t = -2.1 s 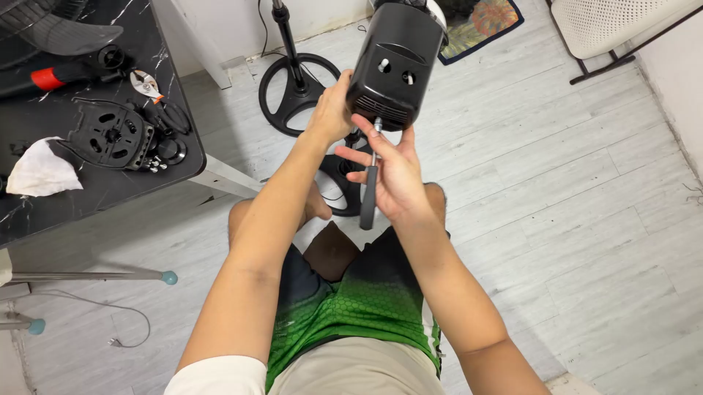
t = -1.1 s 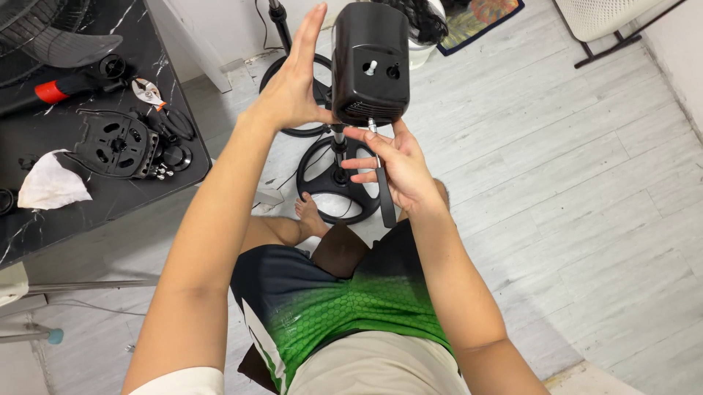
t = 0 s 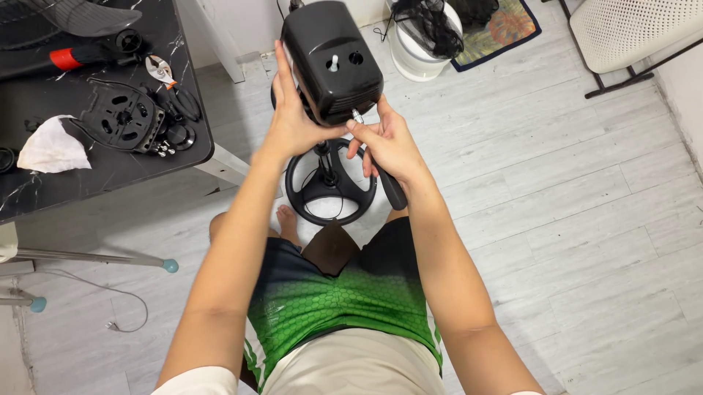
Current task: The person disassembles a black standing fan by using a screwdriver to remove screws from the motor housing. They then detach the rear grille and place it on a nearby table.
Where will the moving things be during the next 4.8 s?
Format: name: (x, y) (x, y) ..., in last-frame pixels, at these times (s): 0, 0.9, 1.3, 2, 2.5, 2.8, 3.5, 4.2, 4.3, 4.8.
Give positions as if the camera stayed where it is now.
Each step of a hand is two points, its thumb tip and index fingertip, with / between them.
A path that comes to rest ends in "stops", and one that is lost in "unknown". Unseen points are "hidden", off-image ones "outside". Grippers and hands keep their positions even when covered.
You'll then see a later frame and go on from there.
black standing fan with motor housing: (333, 68) (349, 66) (351, 68) (353, 74) (355, 74) (358, 72) (359, 68) (357, 67) (353, 65) (353, 59)
black-handled screwdriver: (378, 162) (368, 150) (362, 152) (373, 156) (369, 167) (372, 167) (380, 154) (385, 148) (381, 150) (381, 144)
left hand: (352, 128)/(272, 42) (350, 54)/(352, 14) (351, 56)/(349, 13) (352, 61)/outside (345, 36)/(319, 4) (352, 36)/outside (345, 19)/outside (338, 19)/outside (336, 18)/outside (332, 13)/outside
right hand: (350, 123)/(369, 85) (361, 124)/(355, 108) (359, 157)/(360, 107) (370, 173)/(376, 149) (363, 180)/(368, 151) (367, 183)/(372, 151) (374, 169)/(377, 137) (379, 157)/(386, 141) (376, 161)/(380, 147) (378, 158)/(391, 151)

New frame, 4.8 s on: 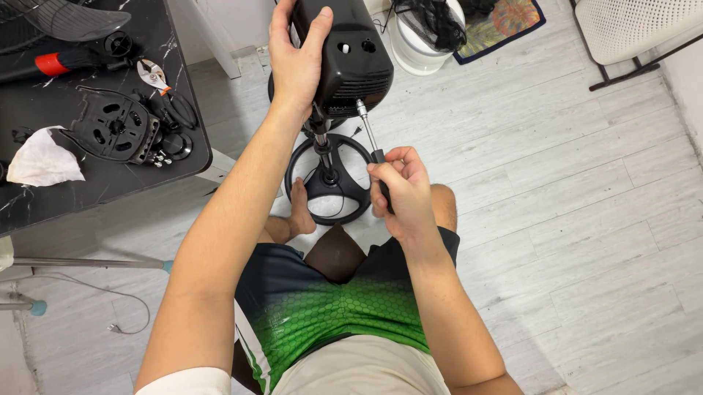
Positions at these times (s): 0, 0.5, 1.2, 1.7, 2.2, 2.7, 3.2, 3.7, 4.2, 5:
black-handled screwdriver: (377, 150) (381, 144) (381, 140) (375, 140) (372, 138) (363, 129) (375, 135) stops
left hand: (323, 15)/outside (322, 10)/outside (322, 11)/outside (315, 9)/outside (309, 10)/outside (305, 8)/(297, 1) (324, 22)/(292, 2) (320, 16)/outside stops
right hand: (374, 165)/(387, 157) (380, 146)/(386, 134) (379, 150)/(388, 138) (376, 148)/(379, 150) (367, 143)/(374, 134) (366, 134)/(357, 136) (370, 140)/(382, 132) (375, 127)/(382, 125) (380, 134)/(386, 131) (366, 135)/(376, 122)

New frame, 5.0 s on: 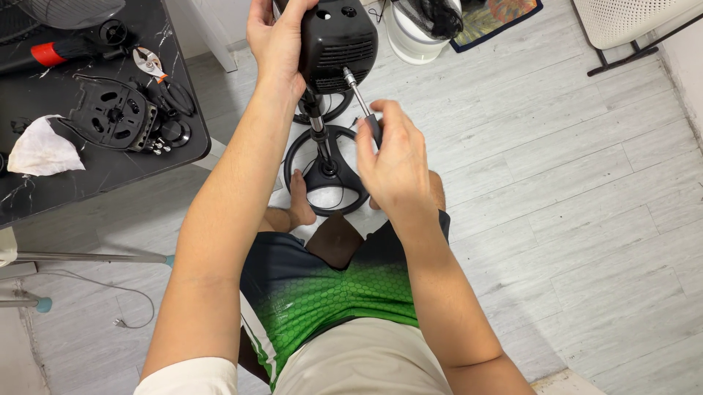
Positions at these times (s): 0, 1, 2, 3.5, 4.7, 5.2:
black standing fan with motor housing: (334, 41) (336, 38) (342, 57) (347, 58) (351, 50) (352, 52)
black-handled screwdriver: (370, 115) (376, 118) (376, 140) (370, 148) (377, 134) (376, 134)
left hand: outside outside (327, 22)/outside (332, 29)/outside (331, 7)/outside (330, 7)/outside
right hand: (363, 120)/(372, 107) (372, 134)/(377, 113) (371, 149)/(372, 136) (374, 145)/(365, 137) (371, 143)/(373, 124) (367, 142)/(371, 125)

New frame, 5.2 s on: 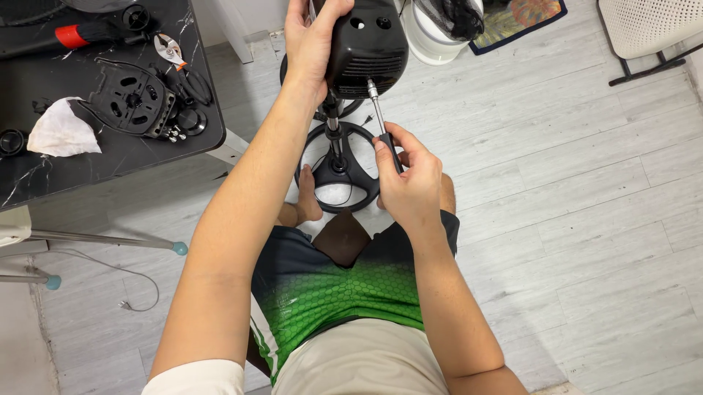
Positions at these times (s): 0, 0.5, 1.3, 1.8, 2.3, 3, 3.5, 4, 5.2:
black standing fan with motor housing: (364, 48) (357, 43) (360, 48) (361, 47) (364, 46) (354, 45) (332, 60) (335, 39) (339, 43)
black-handled screwdriver: (384, 133) (381, 126) (374, 133) (379, 133) (389, 129) (382, 131) (389, 148) (383, 119) (378, 126)
left hand: (344, 2)/outside outside (344, 2)/outside (342, 3)/outside (345, 2)/outside (298, 46)/(331, 41) (279, 79)/(311, 72) (275, 35)/(284, 34) (341, 85)/(309, 6)
right hand: (375, 141)/(380, 124) (377, 143)/(380, 119) (370, 149)/(376, 126) (376, 145)/(380, 123) (387, 137)/(392, 120) (379, 142)/(382, 126) (388, 156)/(386, 140) (380, 127)/(381, 109) (379, 144)/(379, 129)

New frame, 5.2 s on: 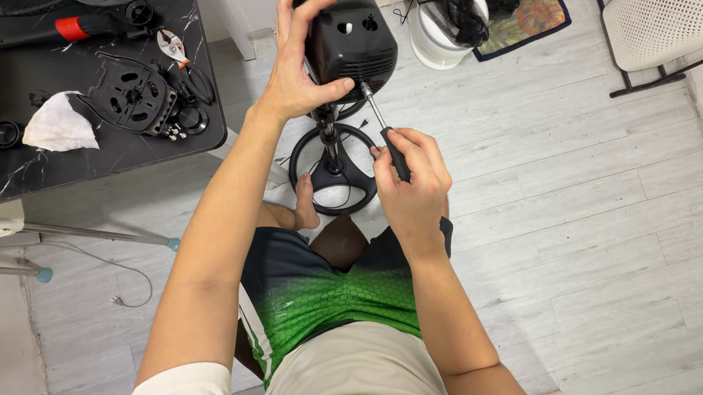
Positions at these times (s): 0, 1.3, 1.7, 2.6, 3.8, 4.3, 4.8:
black-handled screwdriver: (387, 131) (394, 137) (398, 133) (391, 115) (386, 135) (392, 128) (394, 126)
left hand: (351, 88)/(324, 8) (361, 87)/(334, 11) (357, 73)/(328, 6) (349, 70)/outside (349, 96)/(309, 1) (356, 87)/(312, 1) (353, 82)/(312, 1)
right hand: (387, 148)/(387, 133) (392, 155)/(397, 139) (400, 153)/(405, 132) (388, 135)/(390, 113) (386, 151)/(389, 133) (391, 144)/(396, 125) (394, 139)/(397, 119)

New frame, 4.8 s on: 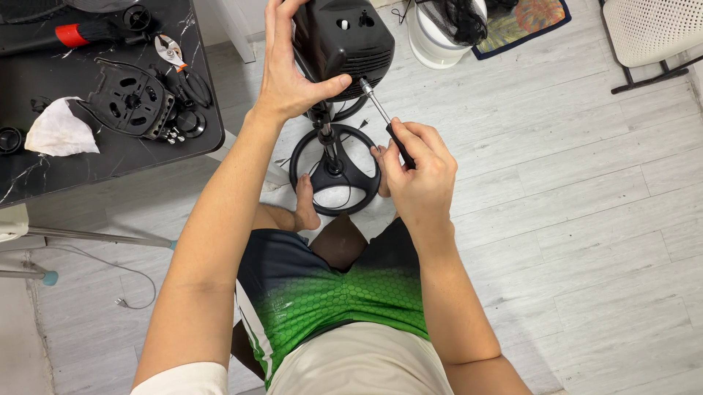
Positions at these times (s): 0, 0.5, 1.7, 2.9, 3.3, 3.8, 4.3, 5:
black-handled screwdriver: (390, 125) (388, 125) (385, 129) (389, 109) (387, 111) (391, 110) stops
left hand: (349, 83)/(306, 2) (348, 81)/(305, 2) (351, 85)/(308, 4) (344, 71)/outside (347, 74)/outside (345, 79)/outside (348, 79)/outside (349, 79)/outside
right hand: (391, 139)/(392, 118) (387, 144)/(387, 124) (384, 138)/(388, 117) (392, 119)/(405, 116) (385, 131)/(398, 113) (386, 115)/(398, 106) (393, 110)/(404, 103) (389, 125)/(413, 99)

